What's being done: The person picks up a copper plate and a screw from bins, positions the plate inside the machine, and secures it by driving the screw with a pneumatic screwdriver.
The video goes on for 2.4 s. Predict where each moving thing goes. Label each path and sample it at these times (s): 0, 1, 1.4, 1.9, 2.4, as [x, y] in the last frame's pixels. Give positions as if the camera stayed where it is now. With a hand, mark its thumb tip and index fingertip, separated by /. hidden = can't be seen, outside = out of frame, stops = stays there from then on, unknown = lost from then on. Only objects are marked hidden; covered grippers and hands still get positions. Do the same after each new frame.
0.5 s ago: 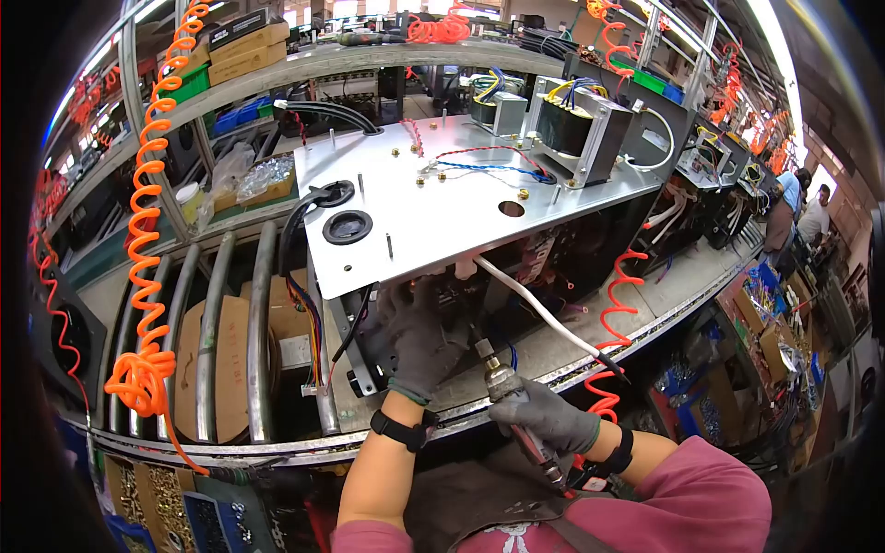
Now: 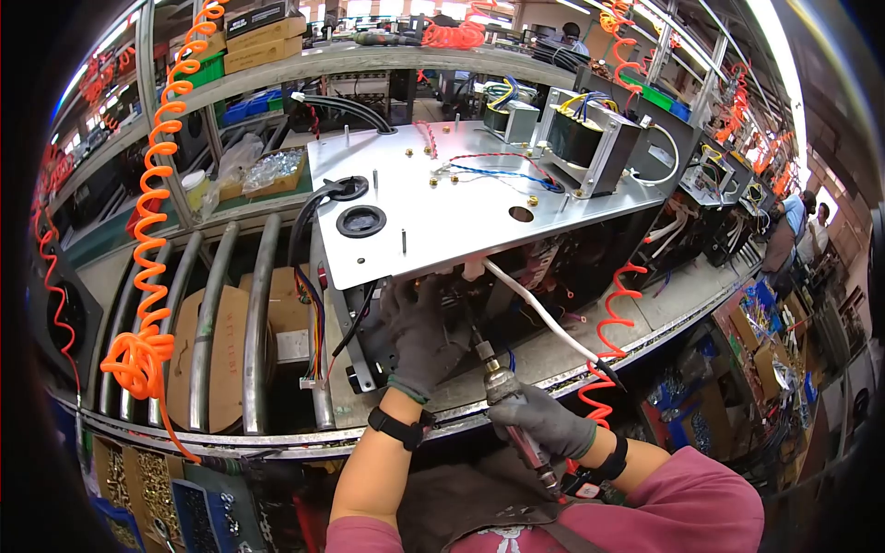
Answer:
pneumatic screwdriver: [512, 408] [511, 407] [512, 407] [511, 406] [521, 447]
left hand: [459, 324]/[438, 274] [461, 319]/[439, 276] [461, 319]/[438, 272] [459, 318]/[439, 273] [454, 302]/[412, 257]
right hand: [489, 414]/[490, 409] [490, 413]/[491, 408] [491, 412]/[492, 407] [490, 413]/[491, 407] [513, 468]/[511, 443]

